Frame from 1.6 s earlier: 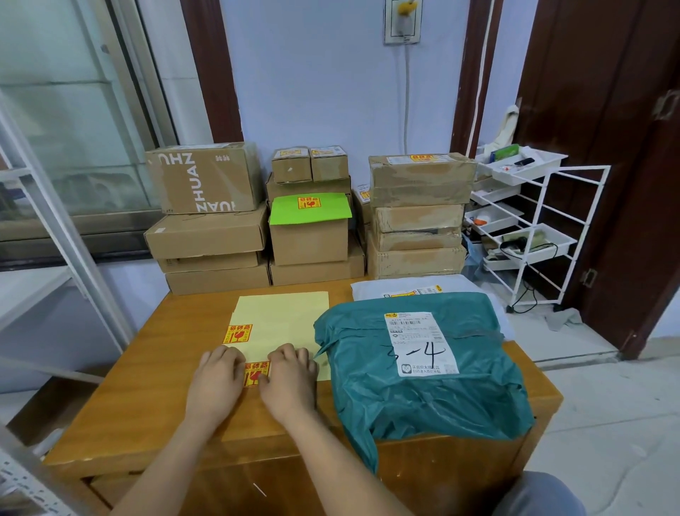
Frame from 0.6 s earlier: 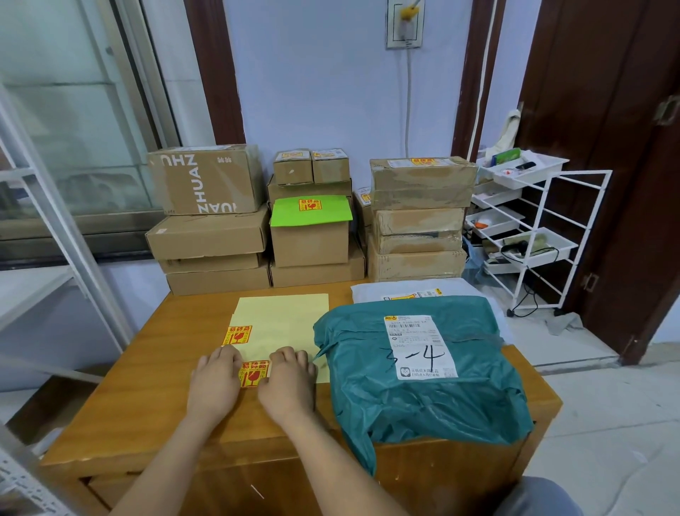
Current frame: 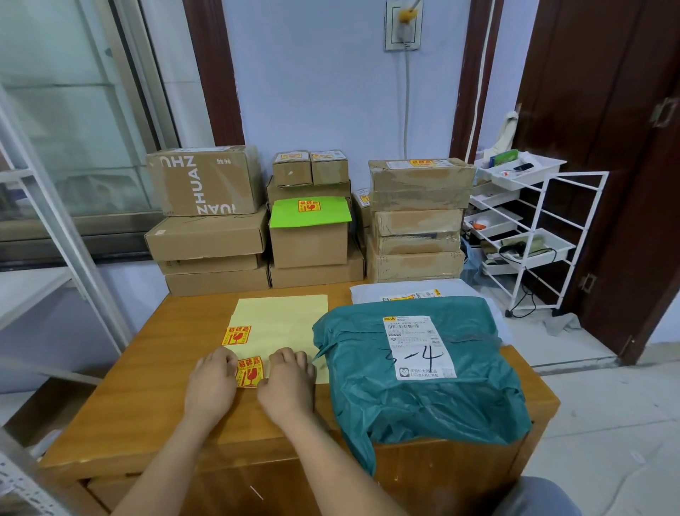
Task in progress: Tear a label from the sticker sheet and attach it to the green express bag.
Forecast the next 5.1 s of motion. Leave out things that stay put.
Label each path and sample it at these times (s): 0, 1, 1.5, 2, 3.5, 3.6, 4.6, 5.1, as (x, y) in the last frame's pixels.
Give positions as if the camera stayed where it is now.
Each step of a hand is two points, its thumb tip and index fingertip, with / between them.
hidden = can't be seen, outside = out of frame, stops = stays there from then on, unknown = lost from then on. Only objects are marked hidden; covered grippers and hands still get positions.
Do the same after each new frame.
yellow and red fragile sticker: (250, 371) (241, 359) (246, 356) (294, 321) (427, 345) stops
left hand: (224, 360)/(231, 363) (225, 352)/(228, 355) (233, 351)/(232, 342) (282, 312)/(280, 289) (405, 331)/(408, 323) (406, 332)/(408, 323) (416, 346)/(408, 321) (415, 358)/(405, 315)
right hand: (264, 372)/(272, 351) (267, 365)/(270, 350) (269, 354)/(265, 350) (311, 302)/(309, 305) (420, 330)/(429, 335) (420, 331)/(428, 336) (415, 340)/(426, 332) (419, 348)/(418, 312)

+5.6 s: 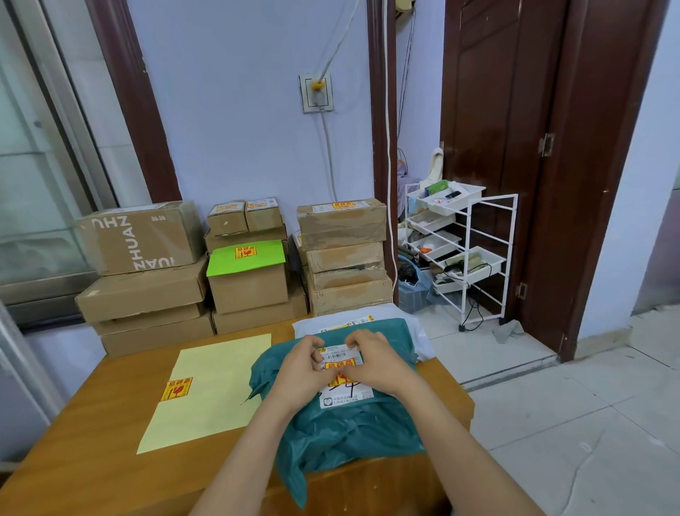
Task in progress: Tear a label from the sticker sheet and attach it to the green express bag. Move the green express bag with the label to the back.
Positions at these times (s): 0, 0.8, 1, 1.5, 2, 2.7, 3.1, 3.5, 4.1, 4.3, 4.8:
yellow and red fragile sticker: (341, 372) (343, 372) (342, 373) (349, 293) stops
green express bag: (342, 401) (342, 401) (342, 401) (345, 397) (341, 397) (337, 398) (335, 387) (341, 357) (347, 306) (349, 306) (347, 313)
left hand: (337, 367)/(327, 342) (333, 372)/(325, 339) (336, 379)/(325, 333) (285, 373)/(268, 346) (284, 380)/(274, 363) (294, 391)/(273, 365) (275, 369)/(266, 361) (279, 331)/(284, 336) (294, 278)/(290, 294) (297, 281)/(298, 296) (306, 299)/(304, 300)
right hand: (341, 364)/(345, 341) (347, 363)/(345, 340) (341, 371)/(342, 342) (401, 351)/(395, 332) (402, 363)/(394, 346) (388, 356)/(389, 338) (406, 339)/(405, 340) (397, 310)/(396, 306) (391, 276)/(382, 276) (390, 281)/(380, 279) (391, 287)/(382, 289)

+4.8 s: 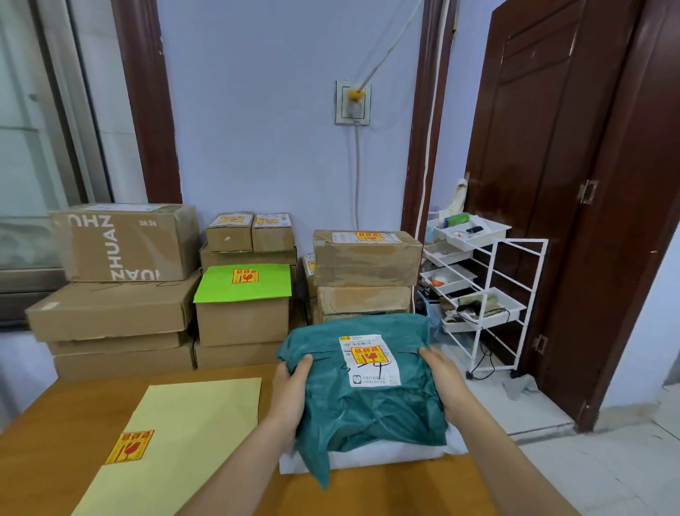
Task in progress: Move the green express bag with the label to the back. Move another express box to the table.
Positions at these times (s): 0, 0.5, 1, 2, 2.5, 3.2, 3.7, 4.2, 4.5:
green express bag: (363, 383) (383, 382) stops
ZHUANZHUAN cardboard box: (125, 243) (125, 243) (125, 243) (127, 244) (106, 224) (69, 191) (95, 247) (159, 402) (185, 462)
left hand: (311, 352)/(308, 352) (258, 354)/(260, 353) (128, 299)/(134, 297) (62, 214)/(49, 221) (20, 191)/(50, 196) outside outside (25, 332)/(71, 341) (61, 416)/(103, 413)
right hand: (418, 348)/(406, 348) (368, 336)/(362, 322) (219, 294)/(213, 284) (148, 220)/(175, 216) (140, 198)/(161, 197) (162, 147)/(163, 162) (208, 181)/(213, 194) (244, 331)/(250, 309) (268, 403)/(267, 373)

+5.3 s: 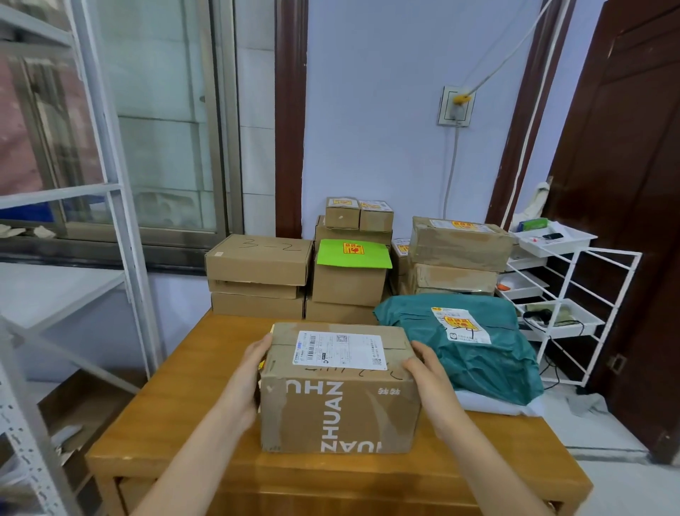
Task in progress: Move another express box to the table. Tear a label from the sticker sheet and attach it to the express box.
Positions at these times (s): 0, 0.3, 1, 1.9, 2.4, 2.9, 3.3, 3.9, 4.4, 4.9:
yellow and red fragile sticker: (261, 365) (261, 365) (272, 360) (267, 358) (243, 319) (339, 313) (350, 334) (368, 316) (364, 309) (370, 319)
left hand: (274, 337)/(281, 340) (253, 347)/(260, 345) (280, 364)/(279, 344) (266, 355)/(270, 358) (237, 319)/(240, 314) (333, 306)/(341, 289) (348, 324)/(358, 307) (316, 307)/(327, 300) (285, 299)/(295, 300) (314, 375)/(307, 339)
right hand: (403, 358)/(400, 339) (378, 326)/(369, 309) (353, 330)/(350, 319) (352, 332)/(350, 319) (352, 332)/(351, 320) (368, 310)/(356, 311) (359, 323)/(360, 337) (384, 311)/(380, 322) (380, 308)/(371, 312) (383, 313)/(377, 320)

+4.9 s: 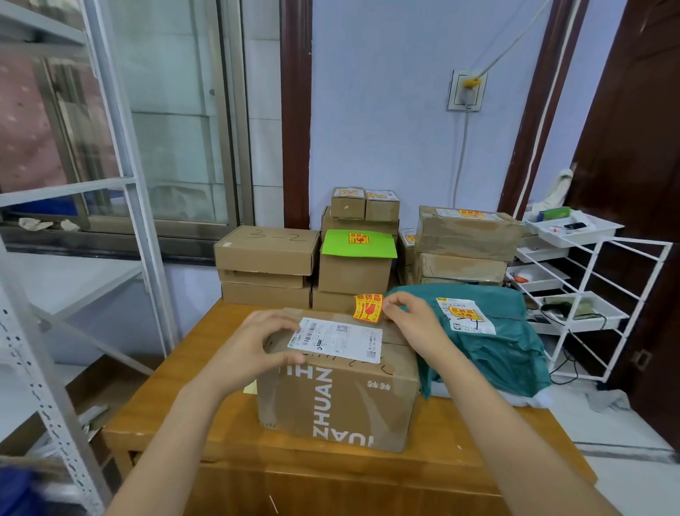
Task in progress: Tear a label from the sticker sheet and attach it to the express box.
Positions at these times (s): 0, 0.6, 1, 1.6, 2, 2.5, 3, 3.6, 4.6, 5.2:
ZHUANZHUAN cardboard box: (338, 380) (327, 389) stops
yellow and red fragile sticker: (369, 307) (358, 313) (325, 332) (318, 342) (318, 344) (315, 346) (315, 347) (315, 350) (314, 350) (500, 237)
left hand: (308, 360)/(306, 326) (279, 320)/(281, 314) (295, 304)/(303, 318) (311, 334)/(309, 342) (309, 338)/(305, 344) (314, 349)/(307, 340) (315, 353)/(310, 320) (307, 340)/(307, 300) (303, 350)/(302, 313) (289, 327)/(288, 307)
right hand: (382, 302)/(377, 308) (372, 304)/(367, 317) (333, 317)/(330, 330) (321, 335)/(325, 342) (319, 338)/(325, 344) (319, 343)/(325, 340) (315, 349)/(318, 316) (325, 339)/(321, 306) (328, 346)/(322, 307) (359, 318)/(348, 300)

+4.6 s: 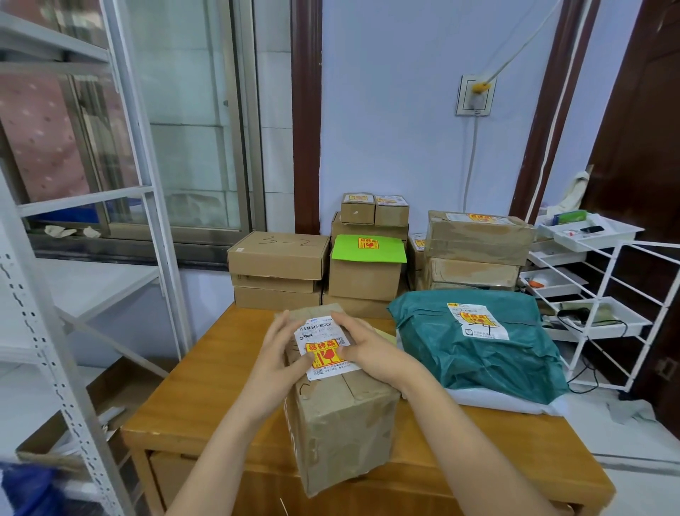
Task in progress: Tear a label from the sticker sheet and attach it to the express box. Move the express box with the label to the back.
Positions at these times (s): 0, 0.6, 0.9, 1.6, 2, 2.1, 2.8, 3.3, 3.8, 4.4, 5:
ZHUANZHUAN cardboard box: (338, 396) (338, 396) (336, 394) (368, 356) (442, 294) (458, 286) (507, 269) (493, 284) stops
yellow and red fragile sticker: (324, 353) (508, 243) stops
yellow sticker backing sheet: (360, 375) (360, 375) (360, 375) (360, 375) (360, 375) (360, 375) (360, 375) (360, 375) (360, 375) (342, 355) (331, 328)
left hand: (312, 352)/(312, 316) (299, 330)/(299, 310) (286, 306)/(273, 298) (296, 281)/(294, 289) (382, 233)/(362, 246) (400, 229)/(380, 239) (462, 242)/(443, 234) (435, 261)/(433, 253) (386, 307)/(385, 299) (319, 373)/(301, 352) (254, 341)/(262, 353)
right hand: (337, 349)/(331, 311) (368, 321)/(357, 304) (380, 368)/(384, 354) (451, 331)/(434, 310) (547, 262)/(529, 272) (569, 262)/(534, 265) (595, 238)/(561, 243) (575, 251)/(560, 251) (455, 277)/(446, 280) (326, 405)/(347, 369) (339, 350)/(335, 341)

